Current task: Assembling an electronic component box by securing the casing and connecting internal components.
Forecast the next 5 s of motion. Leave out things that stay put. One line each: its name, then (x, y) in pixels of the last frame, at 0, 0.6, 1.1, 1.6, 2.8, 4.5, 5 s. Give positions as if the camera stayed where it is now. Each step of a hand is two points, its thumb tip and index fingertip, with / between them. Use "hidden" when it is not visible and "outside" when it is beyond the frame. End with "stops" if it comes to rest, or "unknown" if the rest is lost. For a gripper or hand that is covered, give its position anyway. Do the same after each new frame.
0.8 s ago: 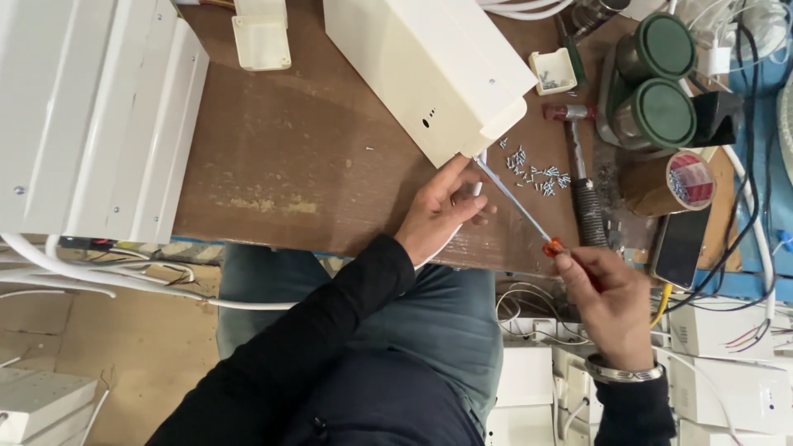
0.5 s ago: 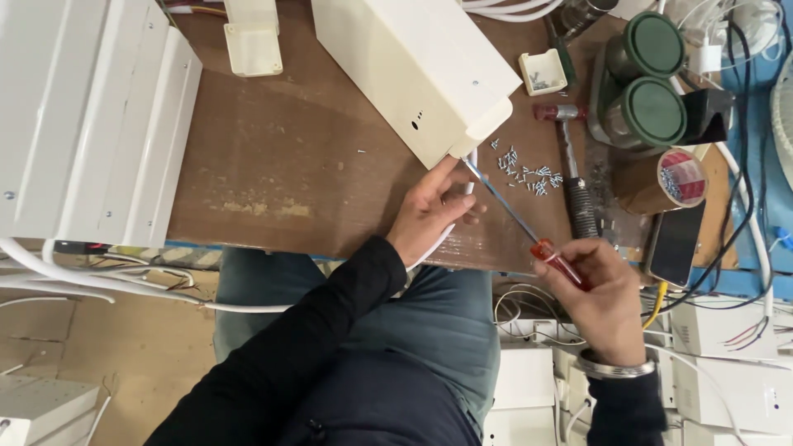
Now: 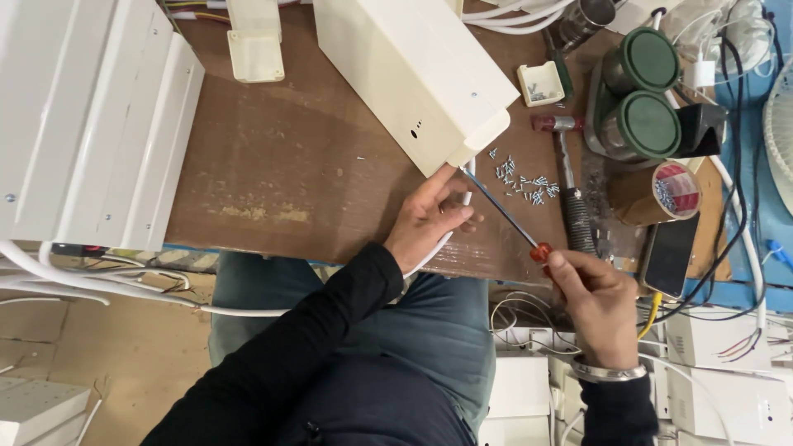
left hand: (464, 212)/(460, 157) (464, 210)/(460, 156) (464, 209)/(463, 162) (470, 206)/(482, 178) (484, 194)/(493, 202) outside outside/(401, 0)
right hand: (551, 259)/(546, 257) (544, 273)/(545, 260) (547, 261)/(545, 258) (556, 254)/(540, 276) (541, 287)/(549, 282) (536, 280)/(559, 259) (536, 273)/(540, 260)

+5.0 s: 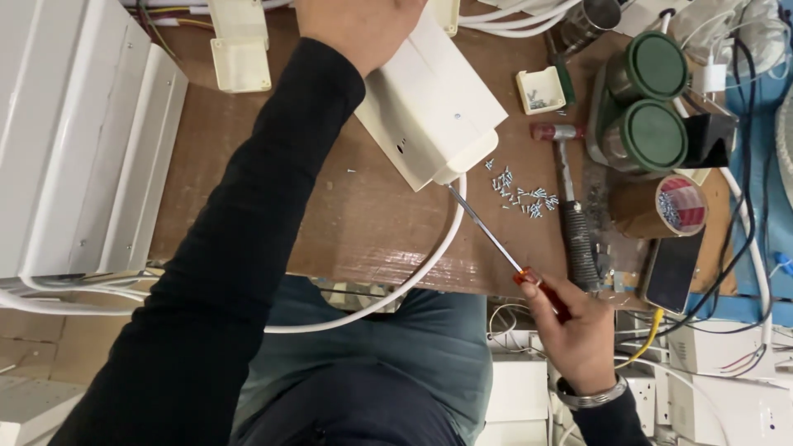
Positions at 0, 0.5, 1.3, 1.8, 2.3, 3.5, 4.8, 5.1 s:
red-handled screwdriver: (506, 254) (506, 253) (504, 256) (503, 257) (534, 292) (551, 240) (551, 223) (554, 224)
right hand: (527, 289)/(532, 274) (520, 291)/(532, 276) (519, 290)/(520, 277) (526, 279)/(515, 298) (546, 327)/(549, 317) (559, 280)/(574, 259) (585, 242)/(560, 272) (576, 250)/(560, 272)

